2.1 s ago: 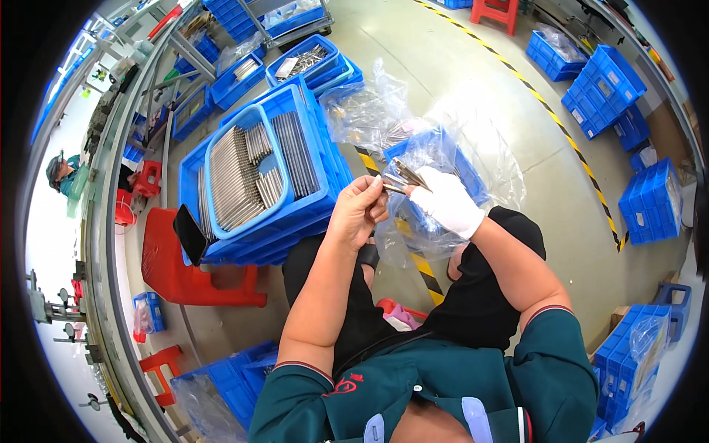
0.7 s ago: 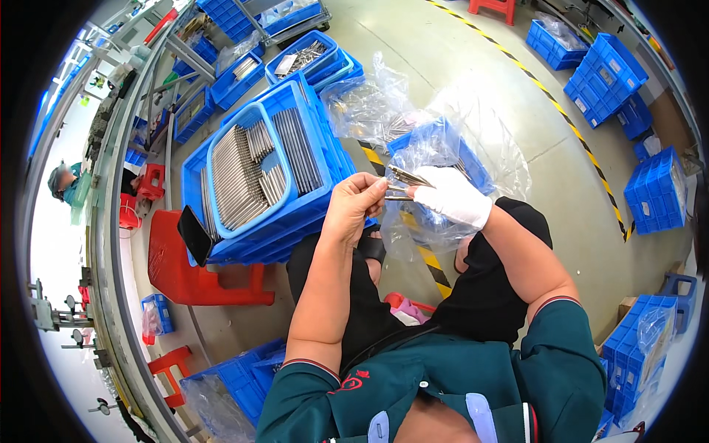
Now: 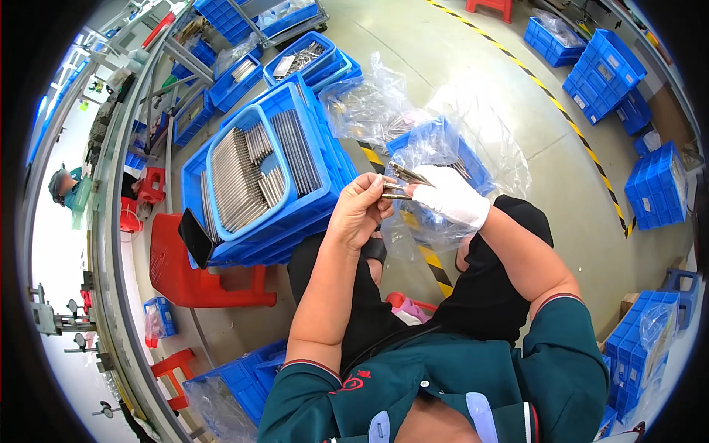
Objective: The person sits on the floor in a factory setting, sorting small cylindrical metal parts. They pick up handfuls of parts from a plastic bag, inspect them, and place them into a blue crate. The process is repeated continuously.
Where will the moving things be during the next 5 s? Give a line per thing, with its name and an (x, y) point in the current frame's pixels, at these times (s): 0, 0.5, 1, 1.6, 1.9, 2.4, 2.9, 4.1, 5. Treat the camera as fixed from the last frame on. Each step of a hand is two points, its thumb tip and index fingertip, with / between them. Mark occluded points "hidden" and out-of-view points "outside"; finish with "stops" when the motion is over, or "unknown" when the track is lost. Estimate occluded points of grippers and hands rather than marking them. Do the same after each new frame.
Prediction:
bunch of metal rods: (405, 183) (406, 185) (404, 192) (404, 195) (406, 192) (404, 194) (407, 191) (403, 198) (407, 193)
left hand: (379, 178)/(388, 181) (381, 182)/(383, 188) (389, 184)/(390, 188) (393, 194)/(389, 193) (390, 187)/(389, 190) (388, 188)/(390, 191) (391, 187)/(394, 189) (386, 193)/(391, 187) (394, 184)/(387, 188)

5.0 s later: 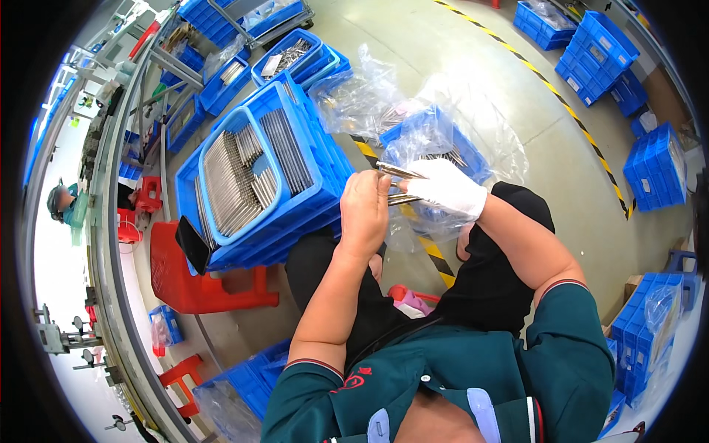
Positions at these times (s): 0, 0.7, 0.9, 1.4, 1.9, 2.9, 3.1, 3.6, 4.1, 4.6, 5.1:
bunch of metal rods: (401, 185) (432, 187) (426, 196) (417, 201) (411, 200) (409, 196) (413, 195) (411, 206) (410, 192) (408, 193) (429, 177)
left hand: (387, 177)/(381, 182) (376, 179)/(376, 194) (384, 174)/(387, 194) (394, 177)/(400, 198) (397, 184)/(401, 198) (392, 182)/(398, 184) (376, 174)/(382, 179) (389, 184)/(394, 183) (370, 176)/(380, 177) (400, 188)/(405, 195) (352, 170)/(359, 183)
right hand: (403, 187)/(411, 191) (433, 195)/(434, 201) (429, 195)/(435, 207) (431, 217)/(423, 208) (414, 200)/(425, 207) (413, 201)/(422, 200) (415, 204)/(425, 202) (411, 205)/(424, 215) (418, 199)/(420, 199) (413, 200)/(418, 201) (435, 178)/(440, 188)

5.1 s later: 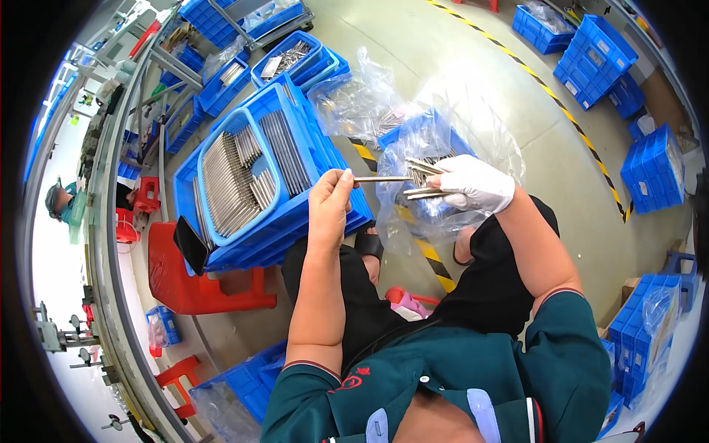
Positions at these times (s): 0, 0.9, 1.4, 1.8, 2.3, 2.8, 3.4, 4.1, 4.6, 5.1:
bunch of metal rods: (425, 179) (431, 152) (417, 170) (412, 172) (405, 172) (406, 169) (412, 162) (393, 195) (399, 219) (400, 173)
single metal rod: (382, 178) (388, 181) (398, 189) (395, 187) (389, 187) (388, 184) (390, 177) hidden hidden hidden
left hand: (349, 172)/(357, 185) (356, 172)/(363, 186) (380, 176)/(387, 187) (358, 172)/(371, 160) (369, 173)/(372, 156) (373, 173)/(373, 153) (378, 172)/(386, 164) (361, 160)/(381, 167) (395, 174)/(407, 190) (386, 162)/(403, 147)
right hand: (432, 180)/(437, 190) (424, 156)/(430, 168) (406, 187)/(406, 198) (403, 192)/(403, 192) (397, 189)/(399, 196) (396, 187)/(400, 193) (398, 180)/(400, 185) (390, 217)/(403, 225) (385, 219)/(391, 224) (382, 149)/(386, 148)

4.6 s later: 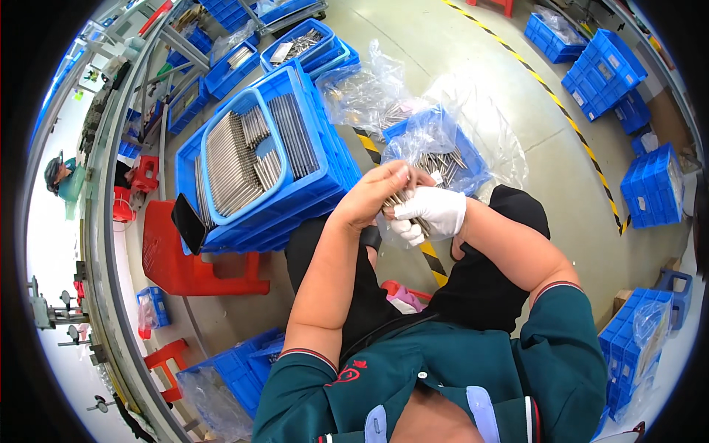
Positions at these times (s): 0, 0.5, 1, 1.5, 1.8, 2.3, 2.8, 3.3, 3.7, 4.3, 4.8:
bunch of metal rods: (403, 208) (407, 163) (406, 176) (404, 197) (397, 195) (404, 159) (407, 157) (407, 160) (407, 157) (404, 164) (403, 168)
left hand: (403, 163)/(414, 179) (393, 152)/(411, 138) (400, 165)/(415, 159) (390, 156)/(382, 159) (395, 159)/(388, 163) (361, 146)/(372, 158) (370, 155)/(383, 157) (380, 164)/(391, 164) (383, 163)/(389, 165) (382, 164)/(384, 164) (372, 156)/(377, 159)
right hand: (390, 207)/(396, 213) (392, 137)/(395, 137) (398, 132)/(397, 152) (400, 181)/(401, 201) (390, 198)/(388, 211) (408, 165)/(408, 178) (410, 167)/(417, 172) (410, 168)/(418, 167) (411, 167)/(419, 166) (407, 173)/(417, 172) (408, 174)/(415, 182)

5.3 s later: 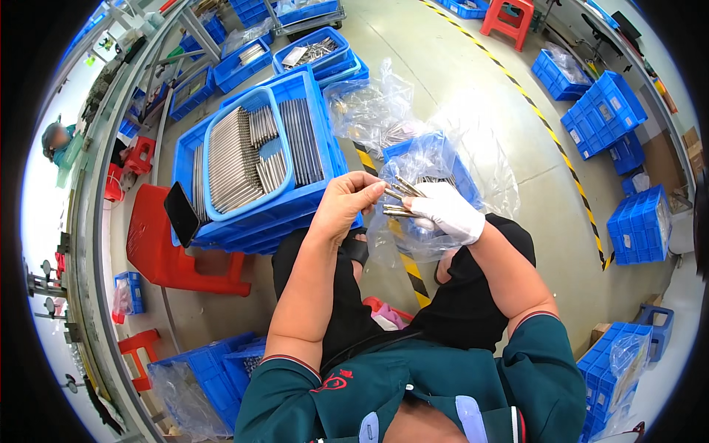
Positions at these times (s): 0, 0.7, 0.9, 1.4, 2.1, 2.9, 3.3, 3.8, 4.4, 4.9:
bunch of metal rods: (403, 197) (402, 197) (402, 196) (399, 197) (397, 204) (396, 201) (395, 203) (396, 215) (386, 203) (384, 172)
left hand: (383, 185)/(384, 187) (379, 182)/(390, 184) (381, 183)/(388, 184) (380, 183)/(381, 182) (386, 193)/(385, 191) (384, 187)/(388, 183) (377, 183)/(376, 180) (386, 197)/(384, 192) (360, 165)/(373, 176) (363, 171)/(377, 183)
right hand: (408, 203)/(413, 215) (407, 203)/(412, 215) (408, 201)/(411, 213) (404, 201)/(410, 217) (400, 208)/(405, 213) (398, 204)/(403, 212) (398, 208)/(406, 219) (398, 219)/(405, 223) (386, 220)/(395, 209) (377, 194)/(371, 187)

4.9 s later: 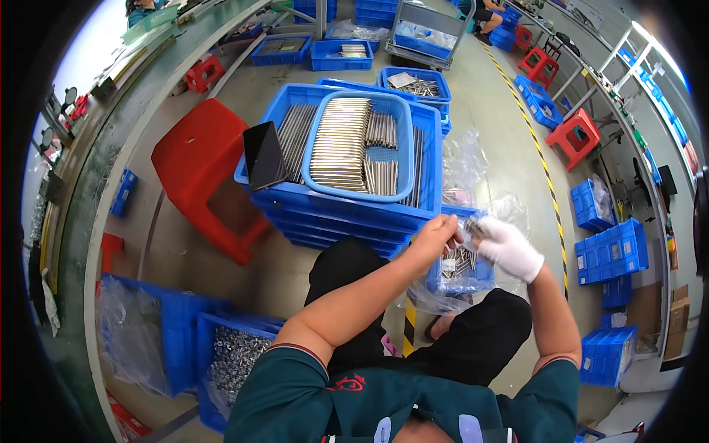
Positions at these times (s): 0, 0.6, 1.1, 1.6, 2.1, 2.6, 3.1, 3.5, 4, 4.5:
bunch of metal rods: (475, 229) (388, 179) (388, 180) (383, 182) (379, 182) (385, 178) stops
left hand: (456, 220)/(459, 234) (468, 226)/(467, 242) (472, 225)/(472, 239) (475, 228)/(473, 244) stops
right hand: (474, 244)/(469, 237) (400, 173)/(395, 177) (401, 175)/(381, 178) (388, 180)/(376, 177) (377, 185)/(378, 173) (383, 158)/(380, 152) (387, 164)/(381, 162) (387, 157)/(379, 158) (384, 155)/(377, 155) (381, 161)/(372, 161)

